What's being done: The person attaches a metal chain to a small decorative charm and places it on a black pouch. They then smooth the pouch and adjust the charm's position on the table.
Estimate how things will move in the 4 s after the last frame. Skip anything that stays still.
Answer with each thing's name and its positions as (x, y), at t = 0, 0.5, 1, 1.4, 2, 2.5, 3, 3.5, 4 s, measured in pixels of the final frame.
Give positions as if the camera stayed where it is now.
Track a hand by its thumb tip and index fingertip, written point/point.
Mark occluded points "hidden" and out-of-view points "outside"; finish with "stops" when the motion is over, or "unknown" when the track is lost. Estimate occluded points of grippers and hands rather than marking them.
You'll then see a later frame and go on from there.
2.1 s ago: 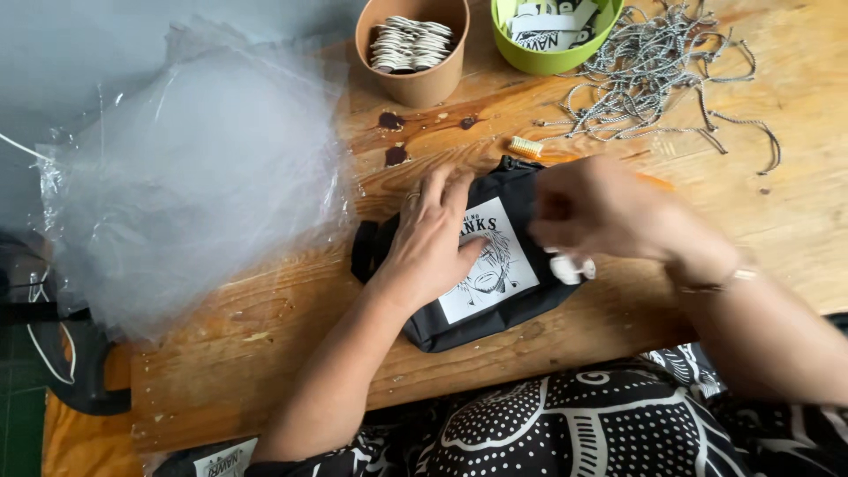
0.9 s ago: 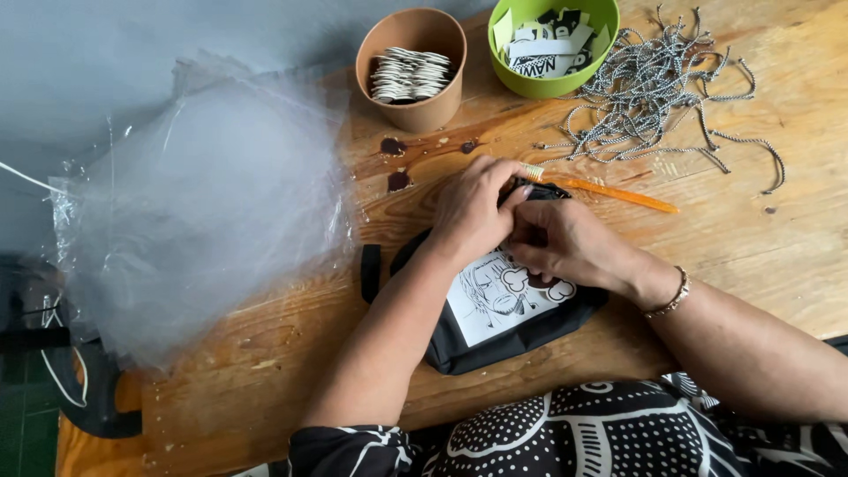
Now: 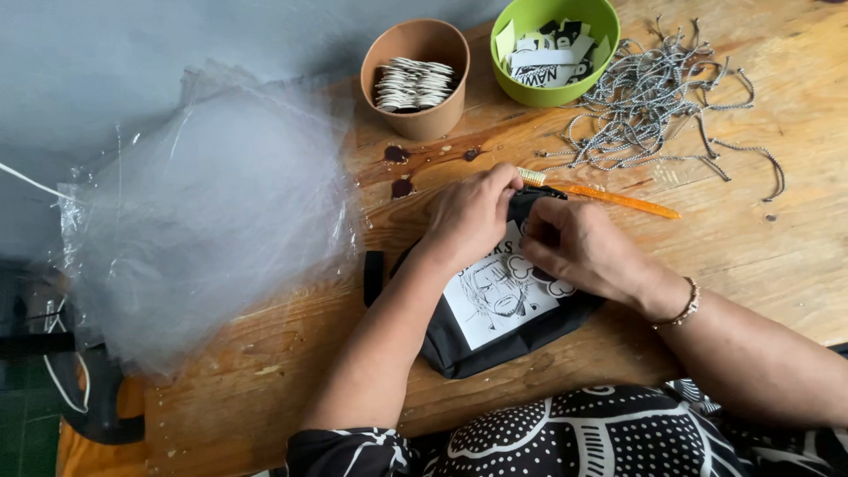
skull and crossbones charm with metal chain: (543, 269) (538, 258) (541, 260) (550, 280) (550, 291) (548, 293) (550, 278) (546, 270) (546, 268)
left hand: (508, 193)/(518, 189) (521, 194)/(516, 188) (531, 197)/(526, 191) (524, 208)/(512, 197) (516, 197)/(521, 185) (516, 208)/(520, 185) (526, 202)/(522, 177) stops
right hand: (525, 248)/(534, 248) (519, 243)/(529, 236) (531, 233)/(540, 227) (533, 249)/(538, 248) (526, 277)/(533, 268) (525, 278)/(536, 271) (533, 253)/(534, 230) (538, 238)/(533, 228) (539, 239)/(532, 226)

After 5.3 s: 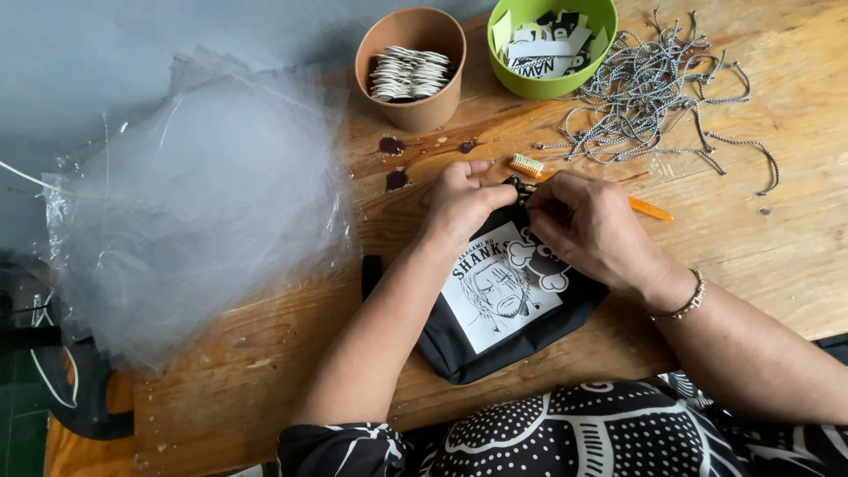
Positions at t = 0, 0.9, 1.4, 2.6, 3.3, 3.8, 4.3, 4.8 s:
left hand: (517, 192)/(483, 165) (538, 201)/(495, 175) (526, 189)/(505, 171) (529, 186)/(516, 173) (528, 200)/(507, 176) (531, 203)/(518, 178) (528, 196)/(523, 176) (537, 216)/(533, 209)
right hand: (531, 218)/(533, 206) (538, 210)/(539, 189) (537, 206)/(535, 193) (534, 212)/(534, 200) (539, 216)/(539, 210) (538, 213)/(529, 187) (539, 215)/(537, 205) (546, 223)/(541, 200)

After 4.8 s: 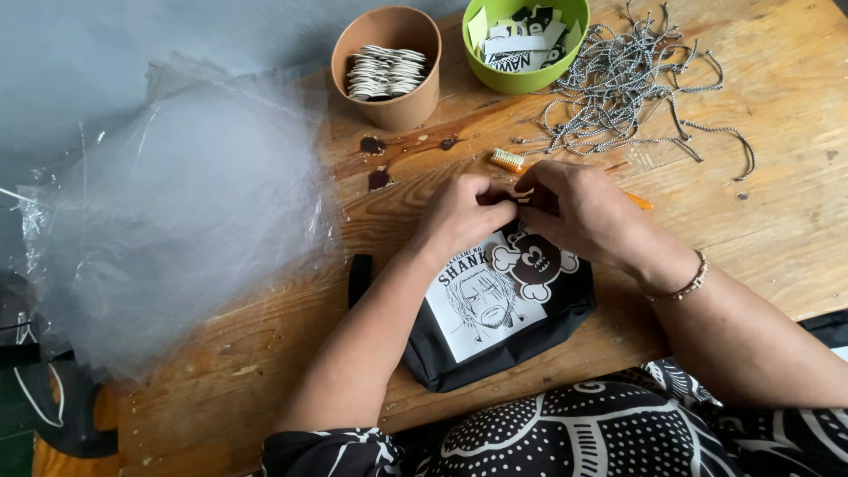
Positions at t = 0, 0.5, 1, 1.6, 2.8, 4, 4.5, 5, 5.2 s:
left hand: (518, 209)/(514, 203) (511, 214)/(500, 210) (511, 192)/(505, 189) (523, 210)/(515, 198) (500, 197)/(499, 192) (504, 201)/(497, 176) (503, 203)/(496, 186) (497, 196)/(492, 175) (498, 191)/(482, 173)

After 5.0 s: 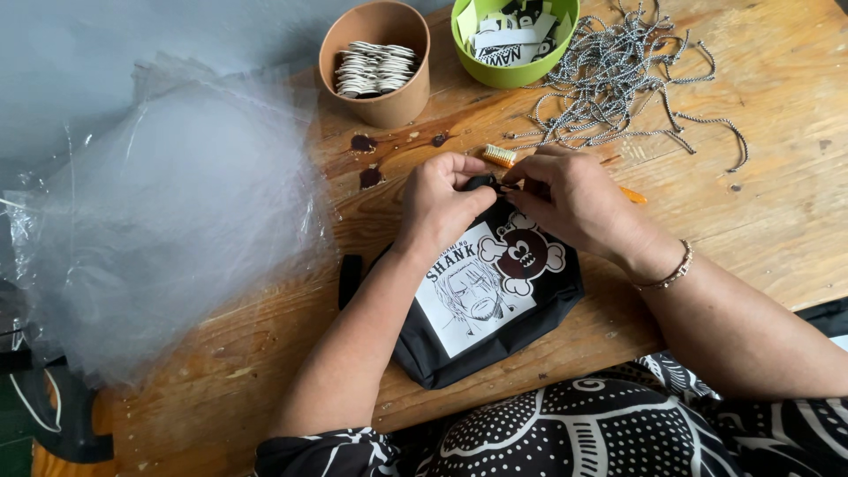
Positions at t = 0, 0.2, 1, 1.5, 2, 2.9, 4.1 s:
left hand: (490, 193)/(484, 171) (491, 187)/(474, 169) (482, 186)/(472, 160) (482, 182)/(473, 157) (487, 182)/(475, 154) (489, 184)/(470, 159) (502, 196)/(491, 159)

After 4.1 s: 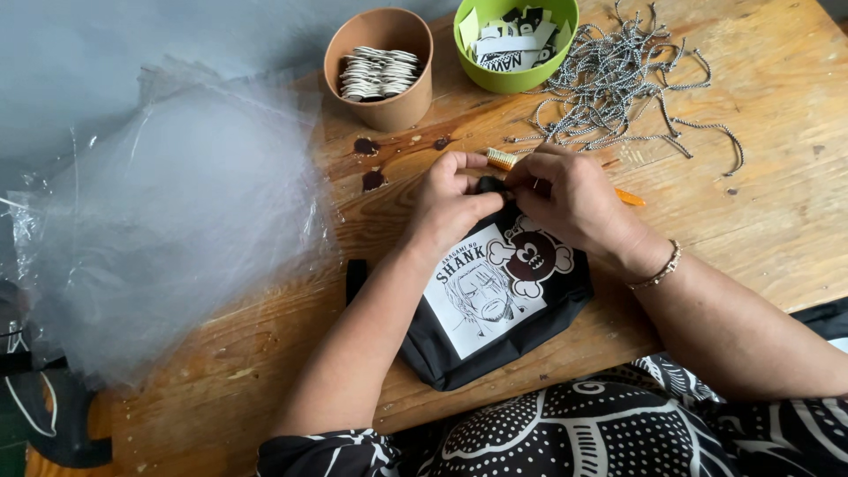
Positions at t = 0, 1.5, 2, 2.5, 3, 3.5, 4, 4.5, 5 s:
black pouch with white Shanks print: (482, 291) (473, 294) (486, 306) (487, 304) (490, 306) (492, 305) (492, 304) (479, 286) (472, 277)
left hand: (504, 198)/(493, 162) (472, 202)/(480, 189) (484, 246)/(473, 204) (479, 232)/(474, 238) (482, 232)/(475, 230) (481, 230)/(463, 237) (476, 260)/(449, 255) (470, 232)/(427, 238) (457, 230)/(415, 201)
right hand: (519, 194)/(511, 184) (512, 201)/(519, 195) (509, 203)/(517, 198) (512, 204)/(518, 199) (512, 203)/(519, 197) (513, 201)/(523, 196) (515, 199)/(522, 195) (519, 190)/(527, 189) (522, 185)/(532, 183)

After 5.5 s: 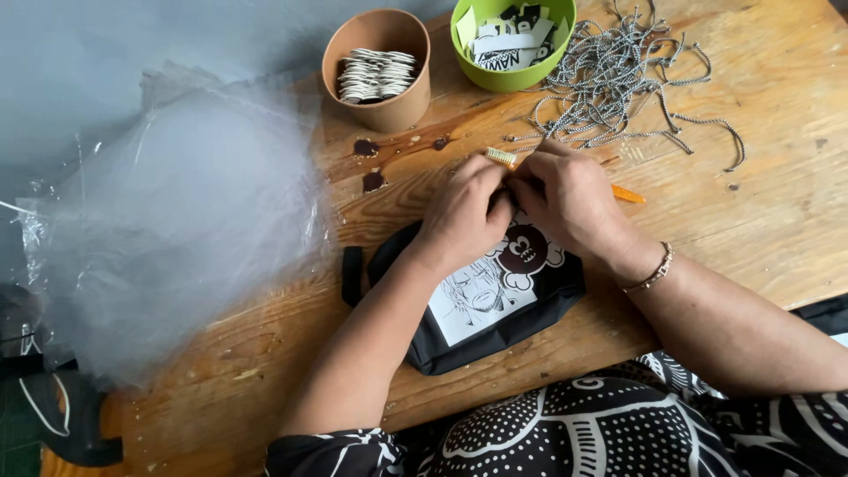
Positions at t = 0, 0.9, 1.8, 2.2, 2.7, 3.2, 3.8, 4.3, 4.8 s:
left hand: (508, 194)/(510, 178) (503, 181)/(512, 182) (506, 183)/(512, 181) (520, 198)/(515, 183) (514, 213)/(509, 188) (513, 208)/(508, 186) (515, 215)/(517, 188) (508, 198)/(516, 192) (515, 197)/(517, 190)
right hand: (519, 186)/(521, 183) (519, 190)/(514, 176) (522, 199)/(524, 190) (522, 199)/(524, 191) (529, 187)/(530, 180) (539, 173)/(538, 177) (526, 182)/(537, 179) (530, 178)/(535, 170) (525, 190)/(521, 186)

